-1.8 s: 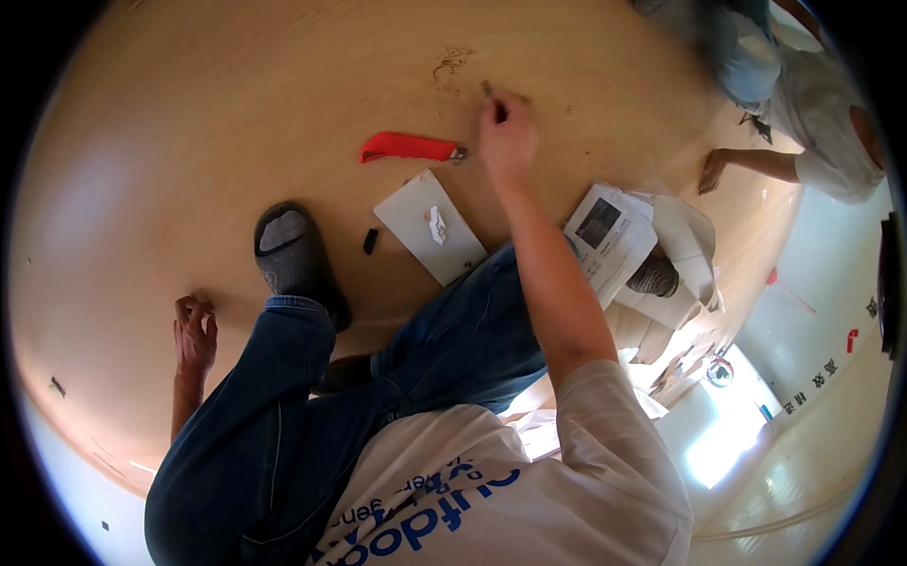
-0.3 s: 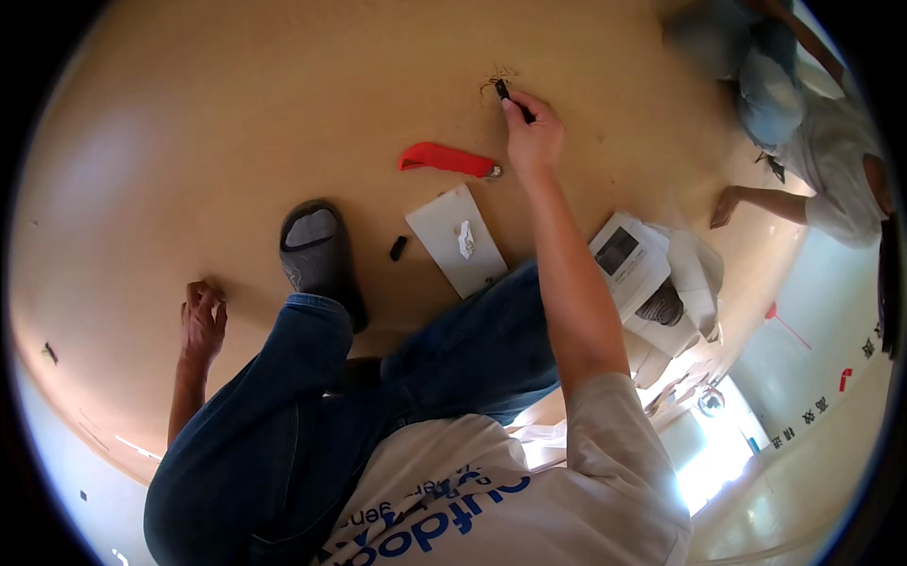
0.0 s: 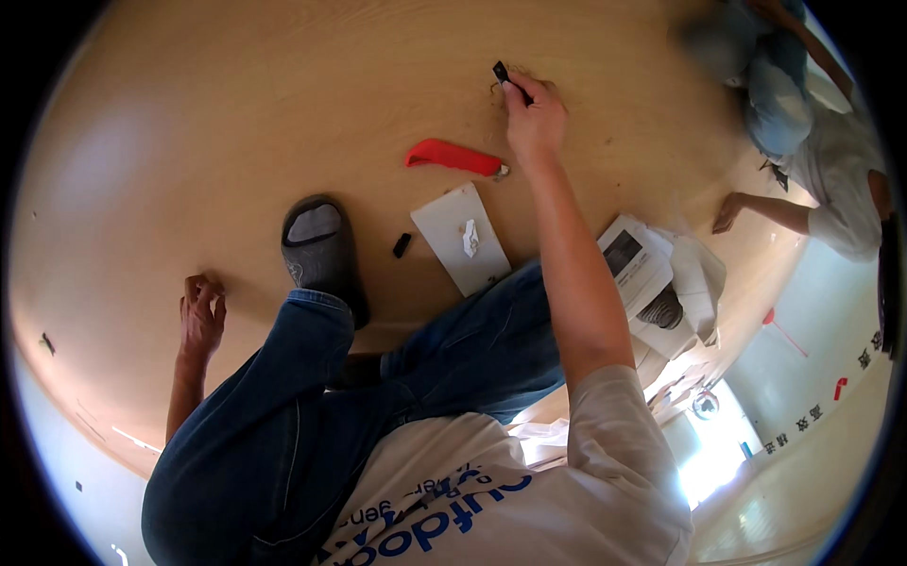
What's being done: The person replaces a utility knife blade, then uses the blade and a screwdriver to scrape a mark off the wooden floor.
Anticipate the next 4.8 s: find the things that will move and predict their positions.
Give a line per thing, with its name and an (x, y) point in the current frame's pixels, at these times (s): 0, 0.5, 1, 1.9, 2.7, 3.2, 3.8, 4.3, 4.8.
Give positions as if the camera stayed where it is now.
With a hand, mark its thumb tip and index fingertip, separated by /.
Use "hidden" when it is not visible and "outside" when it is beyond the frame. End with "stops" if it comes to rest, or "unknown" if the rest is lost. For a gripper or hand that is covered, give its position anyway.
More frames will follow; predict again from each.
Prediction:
black snap-off blade: (509, 81) (506, 80) (504, 87) (507, 92) (506, 95) (506, 96) (507, 98) (491, 107) (514, 96)
left hand: (220, 298)/(219, 292) (212, 282)/(214, 274) (463, 68)/(477, 56) (482, 77)/(489, 68) (473, 81)/(484, 76) (474, 82)/(484, 76) (471, 86)/(482, 79) (449, 89)/(467, 79) (474, 82)/(494, 66)
right hand: (509, 84)/(513, 76) (506, 84)/(510, 75) (507, 89)/(509, 80) (507, 91)/(507, 85) (504, 95)/(502, 87) (505, 94)/(502, 88) (506, 98)/(502, 91) (506, 113)/(504, 104) (516, 96)/(514, 88)

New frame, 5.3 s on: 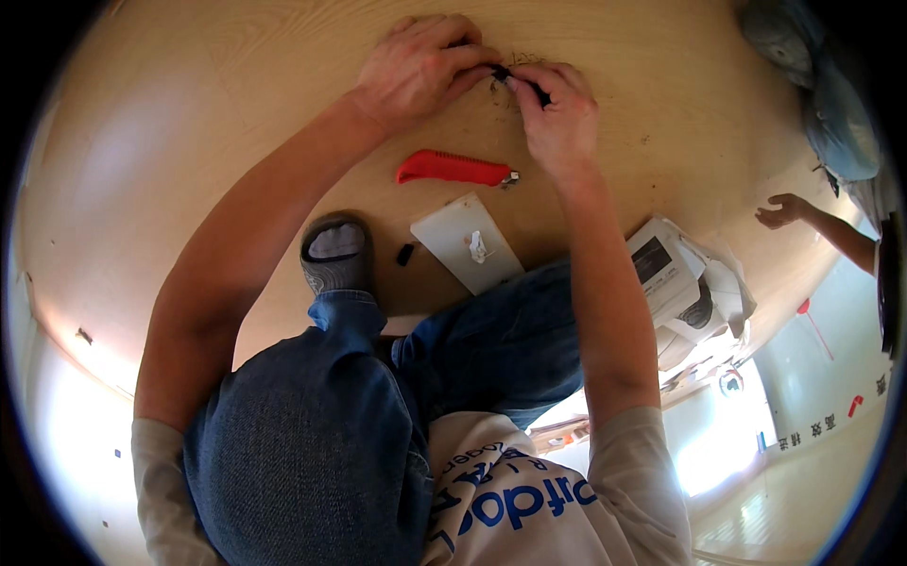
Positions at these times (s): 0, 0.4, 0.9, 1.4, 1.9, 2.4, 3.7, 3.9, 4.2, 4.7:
black snap-off blade: (520, 83) (521, 86) (521, 87) (521, 90) (523, 98) (518, 166) (531, 119) (530, 121) (528, 125) (502, 142)
left hand: (481, 74)/(494, 59) (479, 75)/(488, 66) (481, 80)/(490, 69) (480, 84)/(490, 73) (483, 91)/(489, 81) (460, 150)/(473, 136) (516, 101)/(522, 95) (513, 101)/(520, 95) (511, 103)/(518, 100) (479, 122)/(486, 116)
right hand: (516, 78)/(519, 69) (517, 83)/(516, 77) (518, 87)/(517, 79) (519, 90)/(518, 82) (519, 96)/(519, 90) (524, 159)/(526, 152) (530, 115)/(531, 110) (527, 116)/(531, 112) (523, 119)/(529, 114) (498, 137)/(503, 132)

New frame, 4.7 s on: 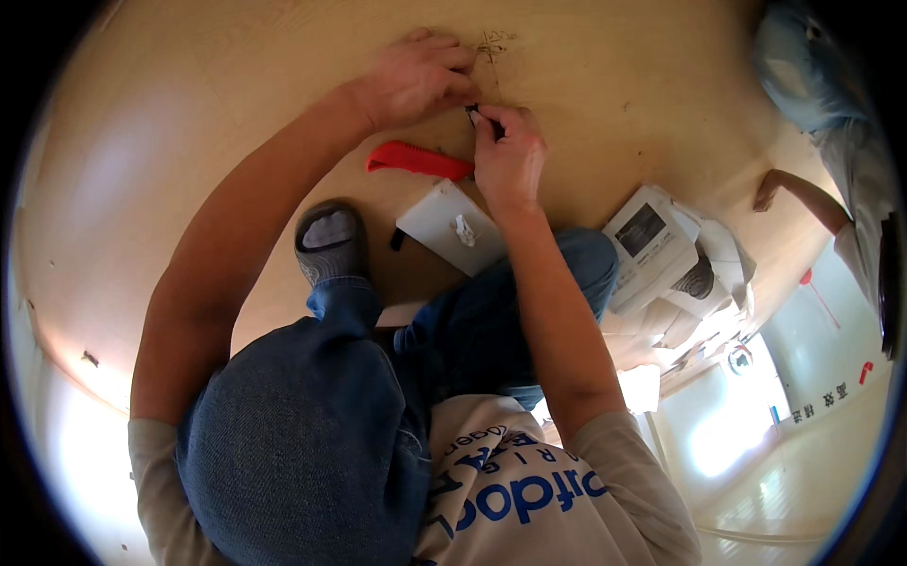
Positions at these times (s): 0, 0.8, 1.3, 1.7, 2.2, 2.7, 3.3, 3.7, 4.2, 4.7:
black snap-off blade: (483, 120) (496, 85) (497, 91) (482, 128) (513, 105) (508, 111) (507, 111) (488, 125) (542, 104) (539, 104)
left hand: (459, 103)/(465, 97) (473, 71)/(480, 65) (470, 82)/(476, 73) (451, 112)/(459, 105) (490, 85)/(497, 78) (485, 93)/(490, 87) (481, 94)/(487, 89) (454, 112)/(459, 106) (403, 155)/(416, 139) (366, 156)/(377, 140)
right hand: (479, 116)/(483, 111) (495, 81)/(499, 76) (491, 92)/(493, 88) (479, 123)/(483, 120) (508, 102)/(510, 97) (506, 109)/(508, 103) (500, 106)/(506, 102) (483, 121)/(482, 117) (544, 108)/(546, 104) (549, 101)/(551, 100)

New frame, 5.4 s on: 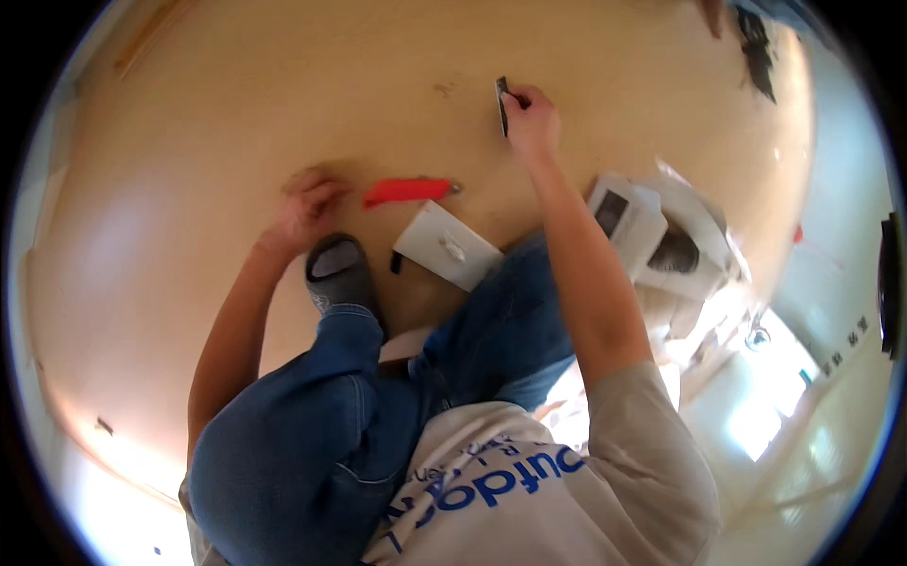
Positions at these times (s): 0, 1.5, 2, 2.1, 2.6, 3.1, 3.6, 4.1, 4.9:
red utility knife handle: (411, 190) (424, 195) (383, 169) (385, 173) (361, 193) (322, 185) (325, 182) (311, 194) (266, 189)
black snap-off blade: (505, 106) (581, 178) (581, 190) (540, 184) (441, 218) (385, 229) (389, 224) (376, 227) (372, 212)
small black knife slider: (395, 262) (395, 262) (395, 262) (395, 262) (395, 262) (399, 265) (404, 268) (409, 271) (423, 248)
left hand: (339, 200)/(346, 191) (382, 214)/(389, 177) (362, 190)/(371, 173) (363, 202)/(380, 182) (377, 220)/(374, 205) (354, 202)/(347, 204) (358, 204)/(350, 202) (361, 212)/(346, 208) (345, 205)/(325, 192)
right hand: (508, 96)/(513, 96) (588, 171)/(593, 169) (566, 189)/(569, 176) (523, 214)/(531, 191) (429, 261)/(433, 232) (396, 264)/(391, 246) (400, 258)/(394, 241) (400, 260)/(396, 236) (418, 258)/(409, 217)

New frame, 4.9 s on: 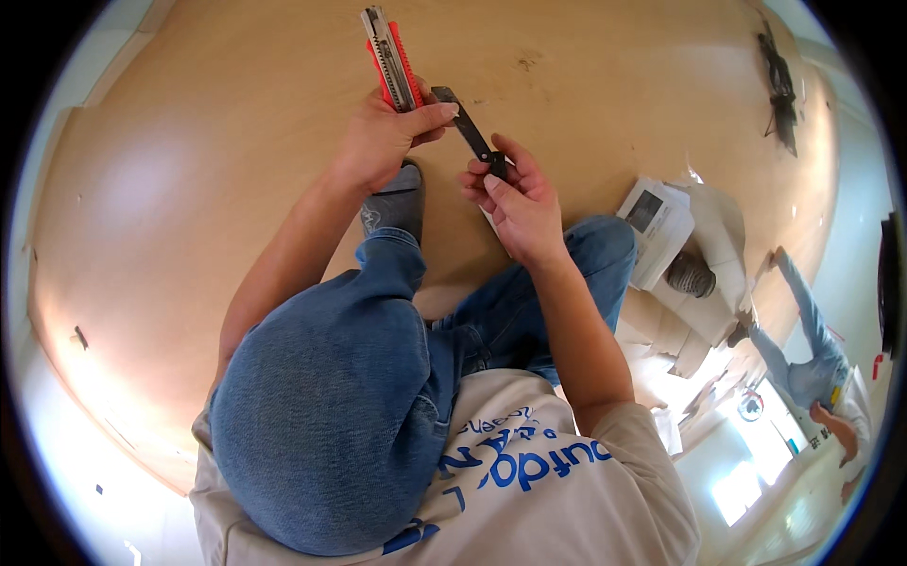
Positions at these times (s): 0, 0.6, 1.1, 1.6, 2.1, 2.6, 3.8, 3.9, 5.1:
red utility knife handle: (391, 64) (380, 60) (385, 60) (413, 62) (380, 60) (396, 63) (409, 71) (410, 72) (365, 100)
black snap-off blade: (463, 123) (456, 112) (459, 120) (471, 123) (439, 139) (426, 141) (407, 60) (407, 58) (378, 39)
small black knife slider: (499, 167) (495, 160) (479, 175) (469, 195) (460, 215) (451, 217) (422, 120) (423, 121) hidden
left hand: (446, 106)/(429, 94) (439, 96)/(426, 91) (449, 103)/(428, 93) (455, 105)/(437, 92) (351, 47)/(408, 53) (370, 49)/(429, 69) (383, 70)/(439, 94) (383, 71)/(440, 94) (372, 78)/(393, 81)
right hand: (491, 176)/(489, 143) (498, 168)/(483, 151) (496, 165)/(468, 151) (476, 160)/(463, 168) (452, 173)/(437, 186) (441, 175)/(429, 190) (421, 124)/(419, 103) (421, 124)/(418, 103) (496, 199)/(519, 180)

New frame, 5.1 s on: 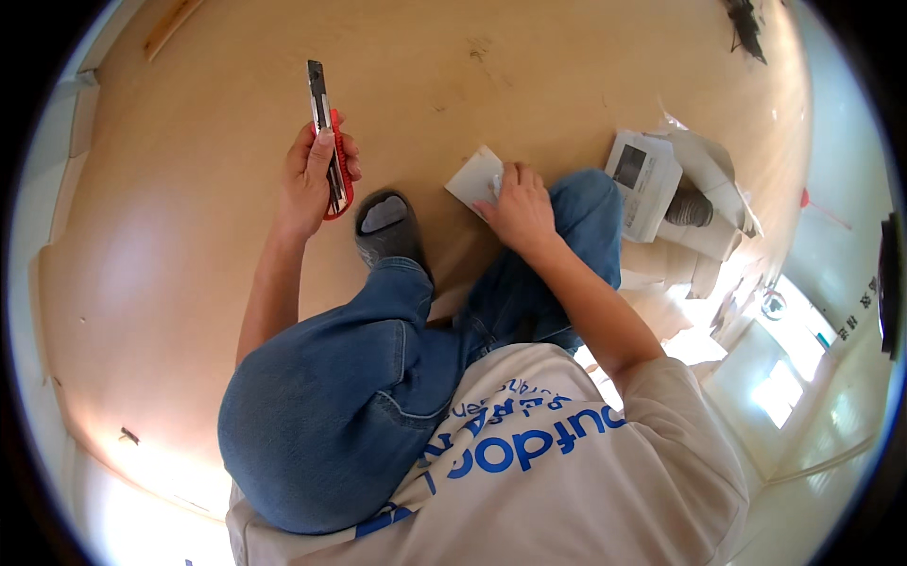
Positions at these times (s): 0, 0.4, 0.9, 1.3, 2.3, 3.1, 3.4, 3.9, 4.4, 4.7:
red utility knife handle: (327, 153) (341, 123) (206, 161) (295, 534) (769, 462) (674, 506) (643, 511) (600, 515) (570, 535) (570, 538)
black snap-off blade: (317, 85) (345, 59) (206, 107) (287, 515) (770, 448) (668, 503) (636, 509) (596, 517) (568, 535) (568, 536)
left hand: (327, 130)/(348, 121) (352, 110)/(359, 102) (226, 171)/(231, 165) (300, 518)/(310, 538) (760, 482)/(757, 487) (658, 510)/(660, 508) (638, 513)/(642, 511) (602, 517)/(604, 513) (574, 537)/(577, 532) (566, 540)/(569, 537)
right hand: (484, 197)/(502, 172) (503, 191)/(513, 184) (501, 216)/(506, 200) (521, 487)/(506, 466) (578, 563)/(573, 556) outside outside outside (456, 562)/(453, 558) outside/(461, 563)

